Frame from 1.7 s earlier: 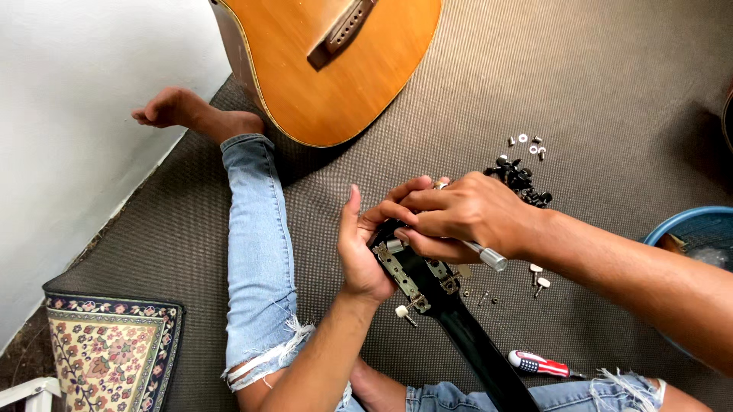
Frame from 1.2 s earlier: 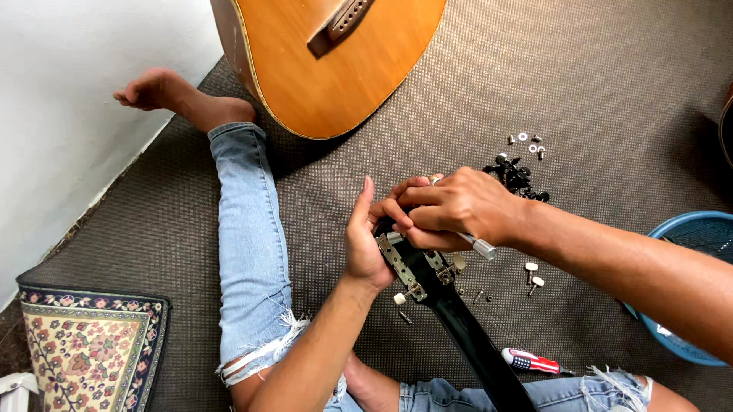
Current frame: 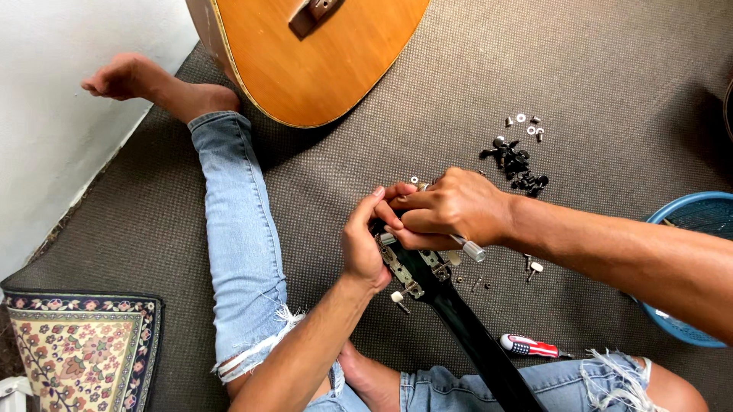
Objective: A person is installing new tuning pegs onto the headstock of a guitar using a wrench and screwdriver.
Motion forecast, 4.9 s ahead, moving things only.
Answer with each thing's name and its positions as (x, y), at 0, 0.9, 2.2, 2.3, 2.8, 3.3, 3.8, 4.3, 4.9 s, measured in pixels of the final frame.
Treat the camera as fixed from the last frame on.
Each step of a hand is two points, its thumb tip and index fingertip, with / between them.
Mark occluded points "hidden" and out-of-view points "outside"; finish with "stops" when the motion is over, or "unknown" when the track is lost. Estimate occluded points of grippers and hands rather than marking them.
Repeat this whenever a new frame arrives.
black guitar: (472, 338) (474, 346) outside outside outside outside stops
silver Y-shaped socket wrench: (452, 237) (466, 243) (526, 304) stops
tuning peg with white knob: hidden hidden hidden hidden (382, 239) (367, 279) (369, 284) (372, 300) (373, 311)
left hand: (376, 188)/(397, 227) (373, 189)/(408, 209) (412, 209)/(413, 217) (411, 229)/(414, 220) (386, 242)/(385, 235) (363, 288)/(355, 266) (368, 292)/(358, 279) (373, 309)/(360, 300) (380, 312)/(363, 301)
right hand: (398, 227)/(436, 230) (415, 217)/(452, 246) (497, 378)/(514, 317) (493, 380)/(512, 318) (493, 389)/(505, 325) (477, 399)/(484, 335) (467, 409)/(477, 344) stops

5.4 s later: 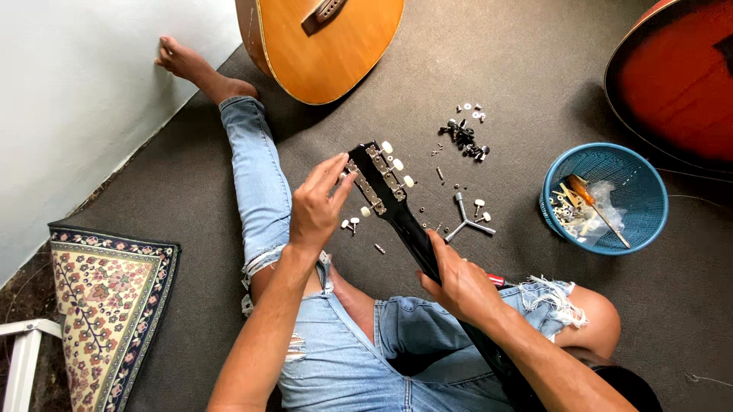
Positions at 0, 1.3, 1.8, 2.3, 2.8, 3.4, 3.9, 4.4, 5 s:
black guitar: (464, 311) (465, 314) (463, 311) (452, 313) (425, 317) (407, 306) stops
tuning peg with white knob: (347, 174) (346, 179) (343, 179) (328, 206) (320, 228) (316, 232) (315, 232) (313, 236) (309, 236)
left hand: (354, 174)/(347, 153) (354, 176)/(343, 177) (352, 177)/(339, 179) (338, 194)/(321, 196) (334, 217)/(308, 221) (326, 224)/(312, 226) (328, 233)/(307, 225) (319, 239)/(304, 240) (314, 241)/(301, 242)
right hand: (421, 278)/(427, 232) (420, 280)/(426, 229) (419, 281)/(424, 229) (418, 305)/(423, 249) (368, 221)/(361, 163) (334, 211)/(314, 181) (333, 214)/(315, 182) (328, 217)/(313, 185) (327, 217)/(311, 185)

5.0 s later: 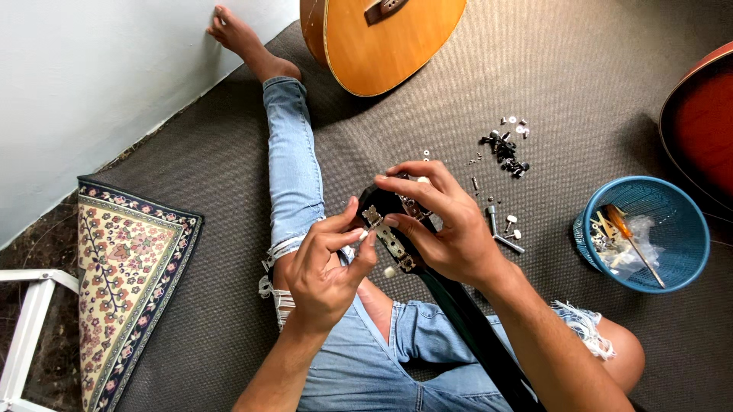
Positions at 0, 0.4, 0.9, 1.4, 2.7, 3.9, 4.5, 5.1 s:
black guitar: (467, 320) (473, 323) (471, 322) (461, 322) (461, 314) (453, 314) (463, 317) (484, 324)
tuning peg with white knob: (368, 231) (368, 232) (368, 231) (363, 235) (363, 230) (359, 229) (361, 230) (354, 243)
left hand: (372, 237)/(359, 236) (374, 233)/(358, 235) (374, 229)/(363, 239) (378, 229)/(353, 193) (373, 226)/(357, 192) (366, 227)/(354, 227) (370, 229)/(358, 228) (368, 242)/(345, 239)
right hand: (389, 215)/(380, 179) (389, 214)/(382, 179) (380, 218)/(370, 179) (379, 217)/(372, 183) (375, 213)/(374, 174) (377, 216)/(372, 175) (390, 223)/(380, 179) (384, 234)/(371, 188)

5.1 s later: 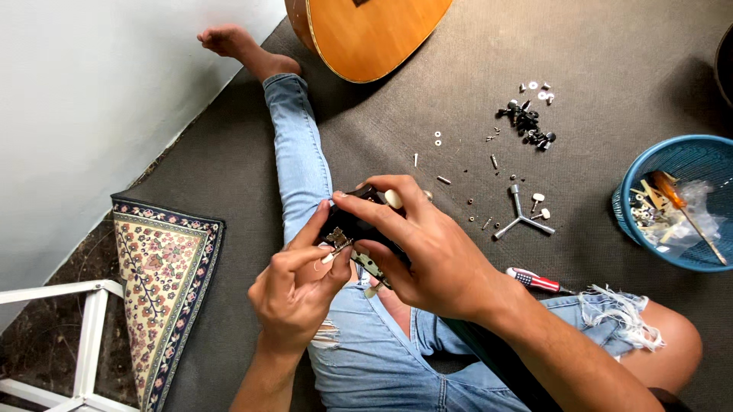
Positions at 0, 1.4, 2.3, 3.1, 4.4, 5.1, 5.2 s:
black guitar: (475, 338) (385, 213) (510, 306) (473, 301) (487, 315) (491, 313) (493, 312)
silver Y-shaped socket wrench: (520, 217) (520, 217) (519, 212) (574, 218) (430, 266) stops
tuning peg with white knob: (333, 254) (356, 248) (391, 197) (393, 219) stops
left hand: (349, 251)/(322, 251) (369, 251)/(352, 208) (400, 194)/(391, 164) (411, 220)/(391, 182) (403, 222)/(386, 186) (400, 227)/(387, 185) (361, 223)/(390, 184)
right hand: (362, 243)/(341, 197) (397, 232)/(391, 177) (529, 229)/(515, 204) (560, 194)/(562, 164) (415, 237)/(425, 213) stops

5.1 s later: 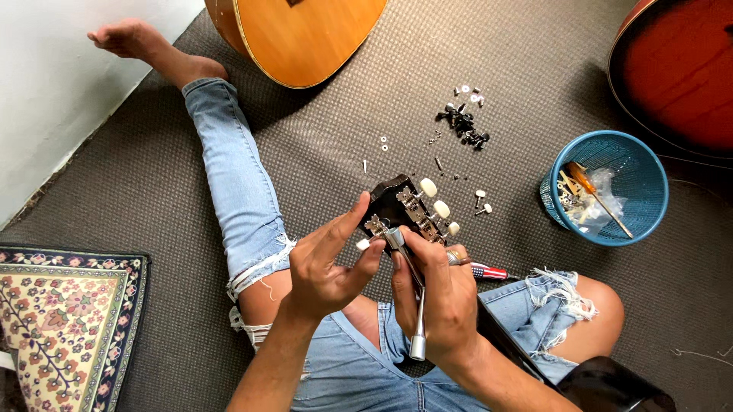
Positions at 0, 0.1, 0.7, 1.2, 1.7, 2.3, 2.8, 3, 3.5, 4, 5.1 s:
black guitar: (487, 326) (490, 326) (489, 312) (475, 309) (475, 313) (472, 325) (470, 333) (474, 340) (447, 320) (449, 320) (474, 322)
silver Y-shaped socket wrench: (421, 290) (422, 288) (423, 288) (410, 296) (407, 296) (418, 291) (425, 289) (428, 294) (488, 290) (492, 295) (482, 303)
left hand: (379, 247)/(362, 204) (343, 251)/(362, 201) (395, 178)/(432, 143) (379, 198)/(403, 191) (371, 196)/(366, 212) (337, 194)/(376, 179) (376, 252)/(365, 238) (379, 251)/(368, 248) (381, 250)/(364, 256) (383, 250)/(359, 258) (378, 251)/(355, 260)
right hand: (398, 259)/(407, 232) (399, 256)/(407, 232) (400, 250)/(409, 226) (390, 261)/(398, 235) (386, 258)/(393, 232) (391, 263)/(399, 240) (396, 260)/(405, 240) (398, 265)/(408, 245) (463, 258)/(473, 240) (465, 263)/(477, 244) (451, 284)/(460, 252)

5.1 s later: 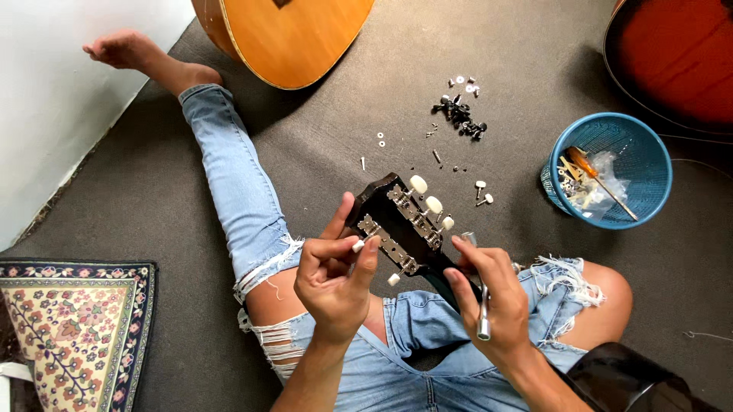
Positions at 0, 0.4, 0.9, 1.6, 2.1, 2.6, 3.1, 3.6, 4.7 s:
black guitar: (475, 309) (492, 315) (505, 324) (502, 326) (498, 324) (497, 328) (491, 327) stops
silver Y-shaped socket wrench: (483, 291) (484, 303) (481, 309) (476, 311) stops
tuning peg with white knob: (361, 244) (357, 245) (348, 250) (341, 254) (340, 256) (335, 261) (333, 260) (337, 260) (344, 259)
left hand: (375, 243)/(352, 254) (373, 246)/(350, 251) (363, 247)/(343, 259) (354, 249)/(335, 249) (351, 252)/(329, 246) (345, 263)/(325, 246) (343, 261)/(334, 283) (346, 260)/(338, 279) (356, 257)/(348, 271)
right hand: (451, 273)/(459, 240) (434, 292)/(455, 255) (432, 292)/(452, 257) (428, 294)/(448, 261) stops

